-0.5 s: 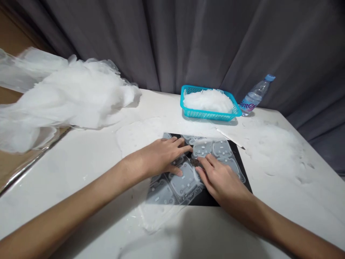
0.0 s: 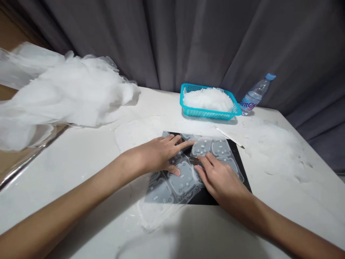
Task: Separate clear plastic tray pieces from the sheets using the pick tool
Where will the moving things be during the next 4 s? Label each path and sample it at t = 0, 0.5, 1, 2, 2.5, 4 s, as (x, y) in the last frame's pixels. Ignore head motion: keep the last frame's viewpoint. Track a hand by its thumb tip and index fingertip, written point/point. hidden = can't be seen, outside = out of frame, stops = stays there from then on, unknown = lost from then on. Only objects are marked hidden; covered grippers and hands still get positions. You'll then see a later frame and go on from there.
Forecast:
pink thread snips: (196, 162) (191, 157) (196, 157) (217, 177) (212, 187) hidden
left hand: (179, 171)/(192, 143) (179, 170)/(193, 137) (178, 170)/(182, 140) (194, 178)/(206, 161) (193, 180)/(207, 160) (196, 190)/(203, 158)
right hand: (199, 167)/(197, 163) (194, 162)/(193, 155) (200, 166)/(196, 157) (226, 185)/(217, 174) (223, 200)/(213, 187) (214, 197)/(203, 180)

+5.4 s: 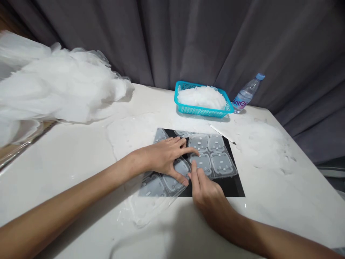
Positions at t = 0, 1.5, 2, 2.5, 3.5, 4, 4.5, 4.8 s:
pink thread snips: hidden (199, 170) (192, 184) (191, 182) stops
clear plastic tray sheet: (162, 181) (132, 152) (109, 148) (97, 146) (96, 145) (95, 145) (88, 124) (87, 122)
left hand: (189, 184)/(197, 155) (149, 130)/(150, 126) unknown
right hand: (197, 177)/(194, 162) (193, 181)/(197, 169) (193, 179)/(196, 185) stops

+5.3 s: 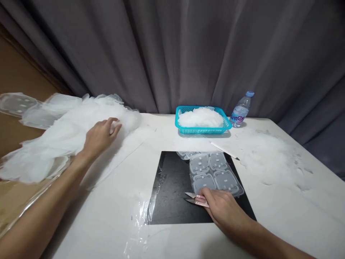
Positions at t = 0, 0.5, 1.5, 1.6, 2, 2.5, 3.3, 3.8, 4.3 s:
pink thread snips: (197, 200) (204, 205) (226, 140) stops
white pick tool: (225, 151) (225, 151) (225, 151) (225, 151) (225, 151) (227, 144) (243, 152) (235, 164) (233, 164)
clear plastic tray sheet: (111, 137) (124, 127) (124, 127) (124, 127) (124, 127) hidden hidden hidden hidden
two-column clear plastic tray sheet: (211, 171) (206, 179) (204, 185) (205, 184) (199, 180) (198, 186) (200, 187) stops
left hand: (123, 125)/(119, 121) (188, 155)/(181, 170) (204, 218)/(217, 182) (204, 225)/(218, 186) (201, 256)/(218, 201) (209, 170)/(208, 158) (210, 173)/(208, 157) stops
right hand: (201, 198)/(202, 204) (193, 208)/(199, 215) (225, 141)/(225, 142) (225, 141)/(225, 141) (221, 145)/(222, 145) (225, 154)/(229, 153) (220, 159)/(220, 163) (217, 165)/(215, 165) (214, 165)/(214, 165)

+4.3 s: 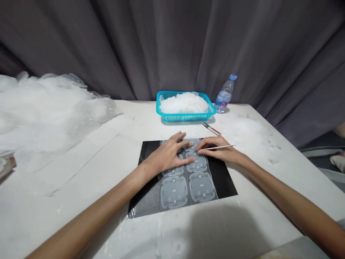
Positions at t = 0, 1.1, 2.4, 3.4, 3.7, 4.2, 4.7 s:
white pick tool: (216, 147) (219, 152) (219, 155) (217, 161) (215, 156) (216, 155) (216, 158)
left hand: (196, 161)/(192, 143) (196, 169)/(194, 150) (199, 166)/(194, 150) (198, 165)/(193, 149) (198, 165)/(189, 136) stops
right hand: (198, 152)/(198, 152) (201, 160)/(201, 159) (204, 158)/(200, 160) (201, 161)/(194, 157) (200, 153)/(194, 154) (201, 157)/(194, 156) (205, 147)/(200, 148)

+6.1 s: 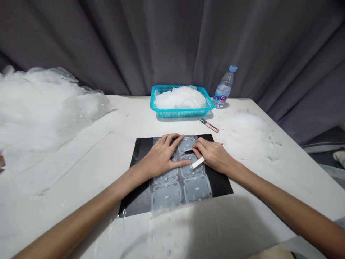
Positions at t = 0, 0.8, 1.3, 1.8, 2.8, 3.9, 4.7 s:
white pick tool: (198, 163) (203, 173) (205, 156) (206, 157) (201, 151) (199, 162) (205, 160)
left hand: (191, 163)/(186, 135) (185, 142)/(179, 145) (184, 148)/(180, 145) (191, 149)/(180, 154) (195, 157)/(184, 159) (178, 150)/(177, 145) (167, 166)/(169, 152)
right hand: (194, 149)/(195, 151) (196, 160)/(189, 158) (192, 151)/(195, 153) (192, 153)/(193, 155) (197, 152)/(196, 154) (189, 154)/(188, 145) (194, 149)/(186, 148)

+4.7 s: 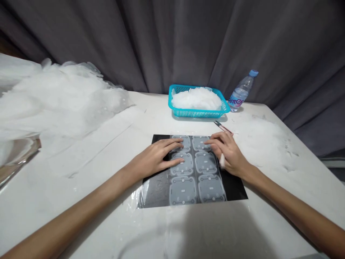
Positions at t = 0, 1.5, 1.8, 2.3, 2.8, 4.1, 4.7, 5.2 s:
white pick tool: (222, 160) (201, 154) (208, 150) (204, 152) (203, 159) (209, 161) (204, 153) (202, 150)
left hand: (182, 161)/(184, 149) (184, 164)/(183, 145) (184, 164)/(183, 144) (184, 164)/(183, 144) (185, 163)/(182, 132) (179, 147)/(182, 151) (177, 145)/(182, 147) (178, 145)/(180, 145)
right hand: (212, 148)/(202, 146) (187, 156)/(184, 158) (192, 154)/(191, 155) (189, 155)/(187, 157) (185, 151)/(180, 151) (197, 144)/(187, 141) (189, 146)/(185, 138) (185, 152)/(193, 146)

